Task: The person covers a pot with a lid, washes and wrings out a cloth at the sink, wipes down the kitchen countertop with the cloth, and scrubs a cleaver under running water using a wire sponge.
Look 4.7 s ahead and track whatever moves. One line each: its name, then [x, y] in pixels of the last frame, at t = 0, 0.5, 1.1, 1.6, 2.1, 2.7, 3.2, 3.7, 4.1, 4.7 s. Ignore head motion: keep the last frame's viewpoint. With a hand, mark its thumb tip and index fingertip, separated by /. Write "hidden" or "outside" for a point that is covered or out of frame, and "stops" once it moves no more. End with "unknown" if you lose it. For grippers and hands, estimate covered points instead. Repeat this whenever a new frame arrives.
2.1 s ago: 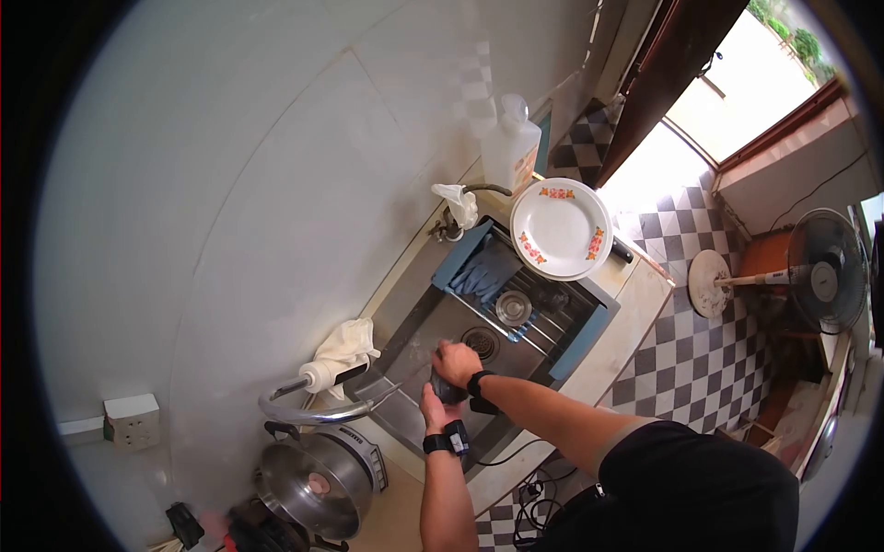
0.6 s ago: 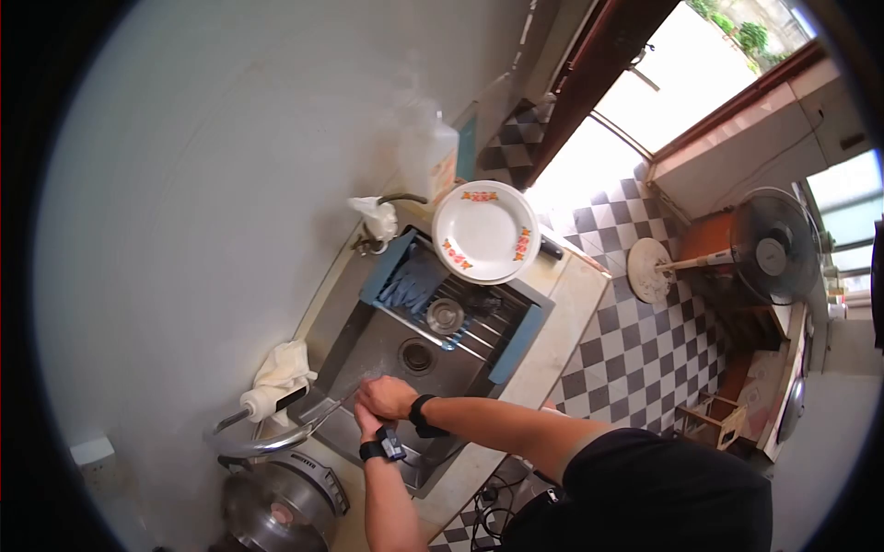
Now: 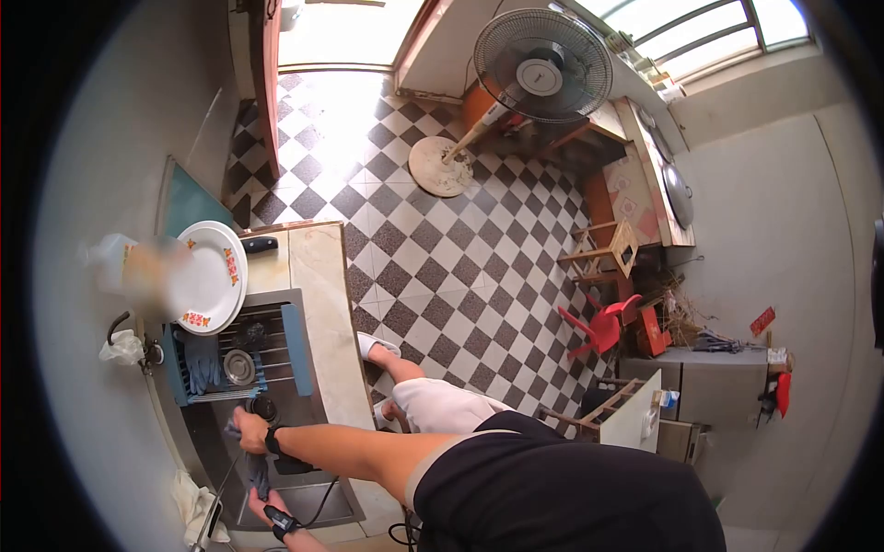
gray cleaning cloth: [254, 462] [231, 477] [244, 479] [254, 463] [250, 470] [252, 476] [267, 472] [243, 466] [244, 479] [247, 473]
left hand: [255, 485]/[257, 482] [221, 486]/[222, 470] [225, 477]/[229, 458] [239, 467]/[246, 452] [222, 472]/[222, 458] [243, 467]/[248, 463] [265, 469]/[269, 462] [246, 487]/[244, 482] [243, 486]/[243, 475] [227, 480]/[231, 470]
right hand: [240, 434]/[236, 420] [220, 468]/[209, 436] [230, 474]/[229, 464] [233, 469]/[238, 452] [219, 457]/[230, 464] [234, 454]/[264, 467] [252, 475]/[267, 471] [213, 438]/[224, 443] [225, 481]/[230, 485] [225, 472]/[232, 473]

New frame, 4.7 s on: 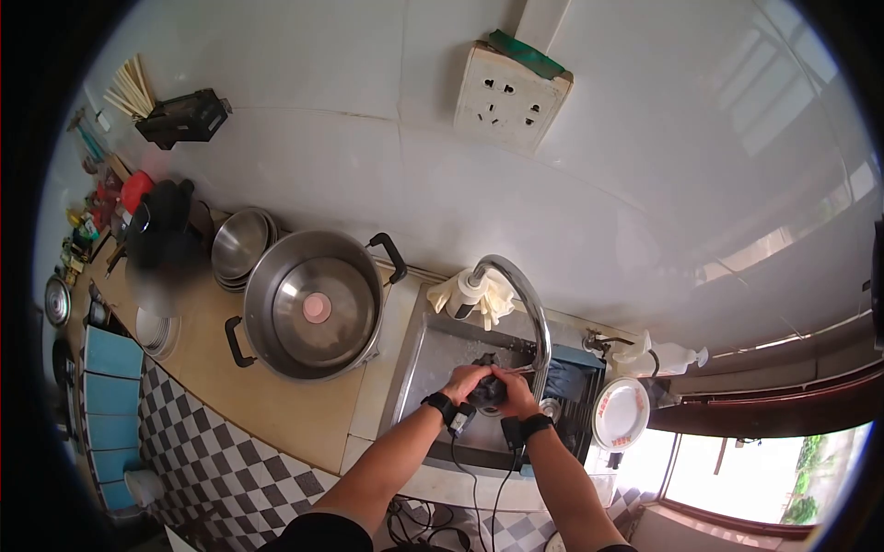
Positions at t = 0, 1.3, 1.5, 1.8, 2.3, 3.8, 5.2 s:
gray cleaning cloth: [488, 388] [492, 390] [491, 391] [487, 390] [486, 374] [502, 361] [499, 441]
left hand: [490, 363]/[494, 371] [502, 384]/[493, 383] [496, 384]/[490, 386] [489, 384]/[488, 387] [464, 358]/[468, 362] [481, 334]/[479, 332] [495, 426]/[488, 424]
right hand: [499, 368]/[489, 368] [506, 380]/[484, 390] [502, 386]/[484, 397] [495, 386]/[483, 399] [504, 362]/[507, 358] [497, 381]/[508, 361] [516, 413]/[500, 424]

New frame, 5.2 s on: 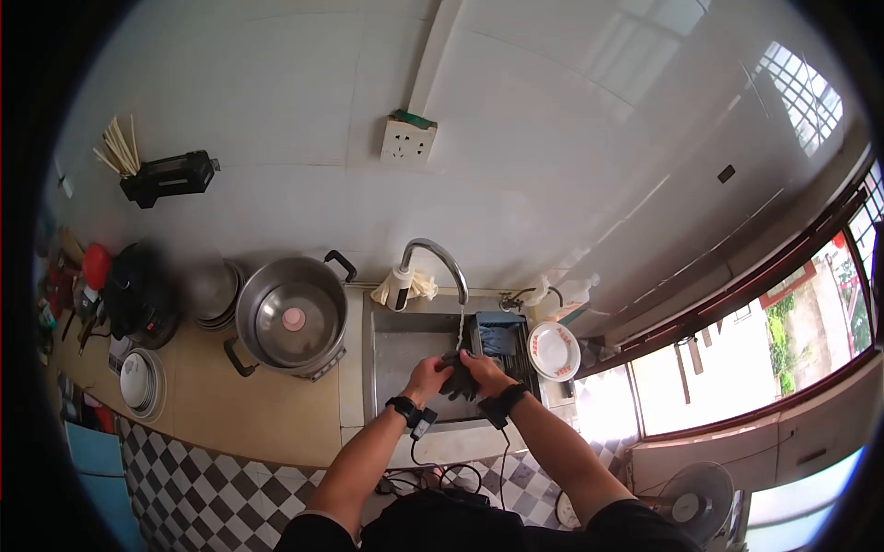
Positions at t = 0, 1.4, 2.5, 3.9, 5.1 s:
gray cleaning cloth: [459, 377] [446, 388] [470, 360] [448, 369] [434, 388]
left hand: [451, 364]/[446, 368] [414, 372]/[415, 355] [464, 378]/[468, 336] [445, 378]/[441, 353] [434, 401]/[427, 390]
right hand: [462, 350]/[455, 366] [496, 373]/[498, 359] [490, 357]/[484, 346] [452, 382]/[448, 388] [441, 389]/[441, 378]

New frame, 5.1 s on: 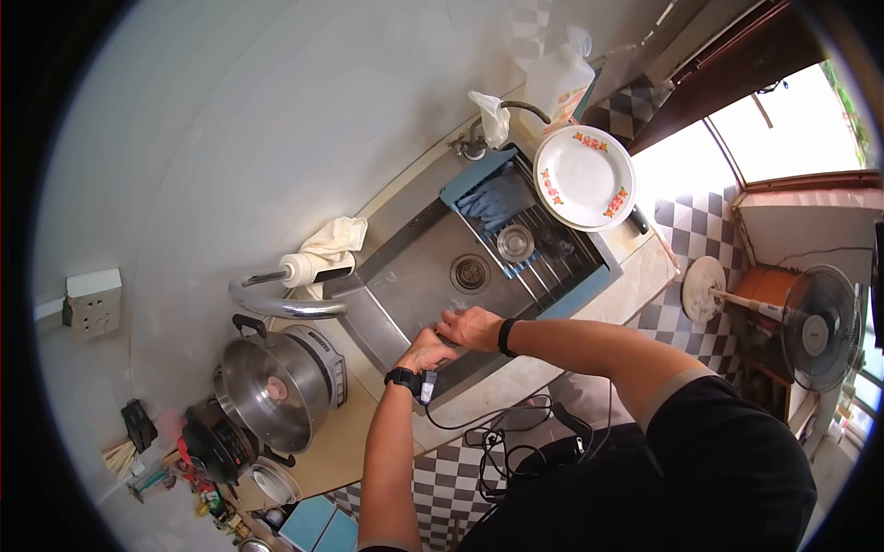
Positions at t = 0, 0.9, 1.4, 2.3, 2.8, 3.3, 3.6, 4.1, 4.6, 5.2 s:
gray cleaning cloth: [447, 339] [446, 374] [449, 352] [441, 355] [429, 343] [440, 397] [495, 405] [573, 461] outside outside
left hand: [456, 355]/[446, 337] [434, 367]/[435, 361] [447, 360]/[441, 355] [459, 363]/[451, 365] [418, 348]/[438, 339] [416, 402]/[429, 388] [444, 413]/[441, 407] [507, 474]/[502, 464] outside outside
right hand: [454, 337]/[446, 324] [442, 393]/[451, 389] [457, 361]/[455, 348] [440, 345]/[442, 341] [428, 364]/[444, 340] [466, 397]/[455, 379] [563, 390]/[549, 380] [658, 412]/[650, 415] [598, 475]/[588, 468] [528, 525]/[517, 500]

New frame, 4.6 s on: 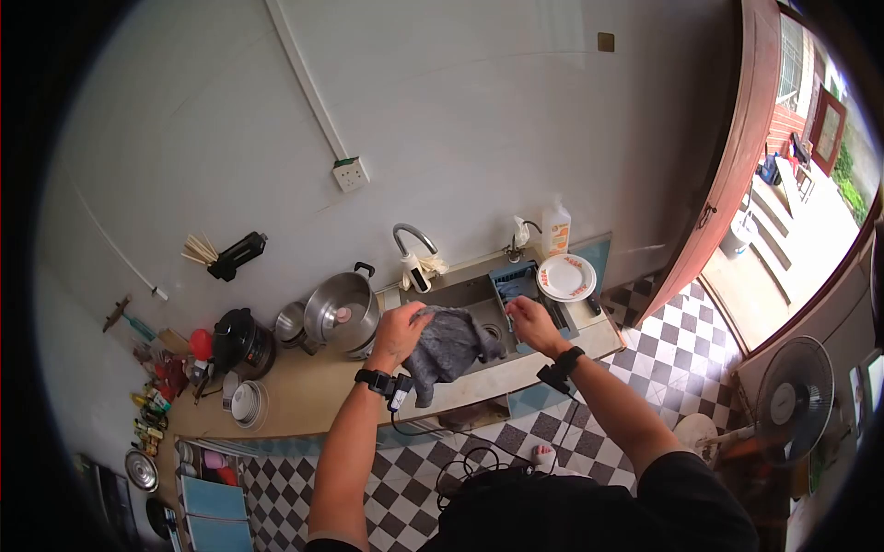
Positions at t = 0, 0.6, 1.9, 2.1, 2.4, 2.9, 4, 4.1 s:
gray cleaning cloth: [446, 348] [453, 366] [545, 354] [518, 313] [518, 356] [536, 380] [589, 320] [585, 328]
left hand: [427, 314]/[424, 310] [451, 347]/[445, 352] [519, 382]/[513, 384] [462, 309]/[481, 304] [486, 354]/[489, 346] [475, 381]/[462, 373] [575, 362]/[578, 341] [571, 367]/[574, 347]
right hand: [510, 313]/[507, 315] [462, 356]/[463, 343] [575, 369]/[565, 355] [595, 334]/[602, 325] [552, 342]/[549, 344] [581, 384]/[588, 394] [597, 351]/[602, 333] [592, 362]/[597, 346]

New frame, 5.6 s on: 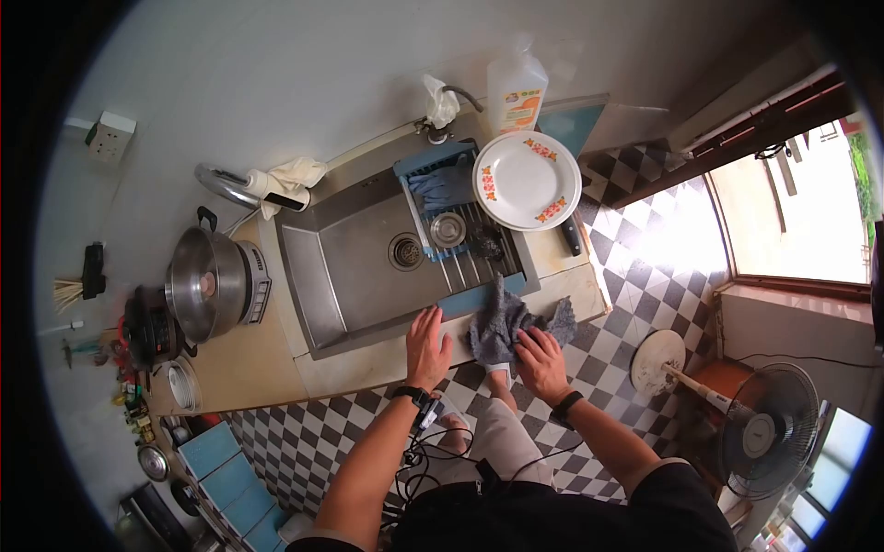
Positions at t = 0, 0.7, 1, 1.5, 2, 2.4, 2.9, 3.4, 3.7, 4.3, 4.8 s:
gray cleaning cloth: [514, 328] [362, 363] [281, 395] [294, 382] [251, 393] [250, 372] [214, 393] [229, 381] [198, 402] [208, 395] [201, 413]
left hand: [448, 335]/[438, 310] [282, 444]/[274, 432] [269, 468]/[261, 455] [278, 476]/[269, 466] [301, 498]/[296, 492] [302, 493]/[299, 487] [268, 502]/[264, 495] [259, 496]/[257, 489] [251, 501]/[250, 495] [254, 503]/[256, 498] [226, 494]/[229, 493]
right hand: [520, 364]/[517, 346] [348, 392]/[347, 363] [286, 413]/[274, 399] [290, 394]/[294, 369] [264, 404]/[254, 391] [246, 390]/[247, 368] [214, 402]/[208, 395] [229, 391]/[226, 379] [200, 408]/[198, 396] [218, 412]/[208, 399] [206, 422]/[197, 410]

